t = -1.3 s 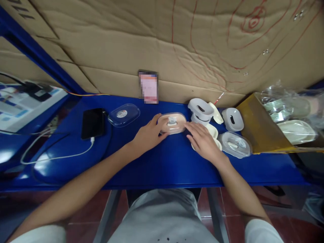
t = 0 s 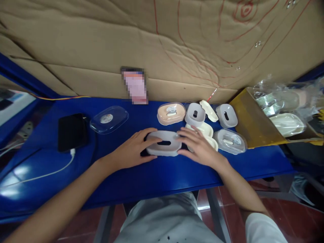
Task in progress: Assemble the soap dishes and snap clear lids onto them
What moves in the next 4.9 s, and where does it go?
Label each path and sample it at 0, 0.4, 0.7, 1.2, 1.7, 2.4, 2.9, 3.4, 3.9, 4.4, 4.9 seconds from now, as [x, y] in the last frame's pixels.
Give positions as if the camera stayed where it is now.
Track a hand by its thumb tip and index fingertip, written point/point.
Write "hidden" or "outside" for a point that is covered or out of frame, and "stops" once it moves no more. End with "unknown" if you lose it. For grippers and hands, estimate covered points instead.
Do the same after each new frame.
clear oval lid: [109, 119] [109, 119] [109, 119] [109, 119] [109, 119] [111, 119] [152, 136] [155, 141] [158, 143] [208, 160] [217, 147]
grey slotted soap dish: [164, 143] [163, 144] [159, 132] [162, 132] [162, 139] [158, 143] [156, 142] [157, 144] [159, 146] [208, 163] [217, 149]
cream oval soap dish tray: [209, 143] [197, 144] [187, 149] [167, 147] [161, 150] hidden hidden hidden hidden hidden hidden
cream oval soap dish tray: [203, 129] [203, 129] [203, 129] [203, 129] [203, 129] [203, 129] [203, 129] [203, 129] [203, 129] [203, 129] [168, 149]
left hand: [155, 155]/[163, 141] [154, 156]/[159, 144] [148, 142]/[150, 134] [153, 144]/[153, 135] [153, 149]/[159, 142] [126, 124]/[120, 110] [152, 151]/[153, 128] [154, 156]/[161, 135] [156, 160]/[162, 137] [173, 152]/[181, 142] [163, 159]/[161, 156]
right hand: [178, 151]/[175, 143] [194, 140]/[193, 132] [186, 145]/[182, 135] [181, 157]/[170, 151] [180, 149]/[175, 136] [171, 156]/[160, 148] [169, 158]/[171, 132] [170, 155]/[164, 144] [167, 161]/[165, 149] [214, 178]/[215, 167] [212, 152]/[213, 139]

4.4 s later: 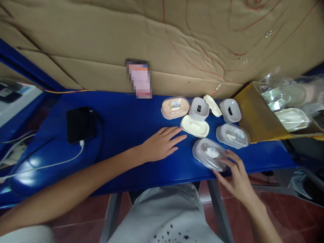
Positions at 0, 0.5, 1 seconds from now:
clear oval lid: [211, 153] [221, 140] [228, 143]
grey slotted soap dish: [211, 156] [221, 142] [228, 144]
cream oval soap dish tray: [195, 126] [173, 142] [160, 136]
left hand: [177, 145]/[184, 135] [167, 152]/[165, 149] [155, 148]/[157, 136]
right hand: [216, 170]/[218, 160] [215, 145]/[217, 132] [196, 129]/[196, 120]

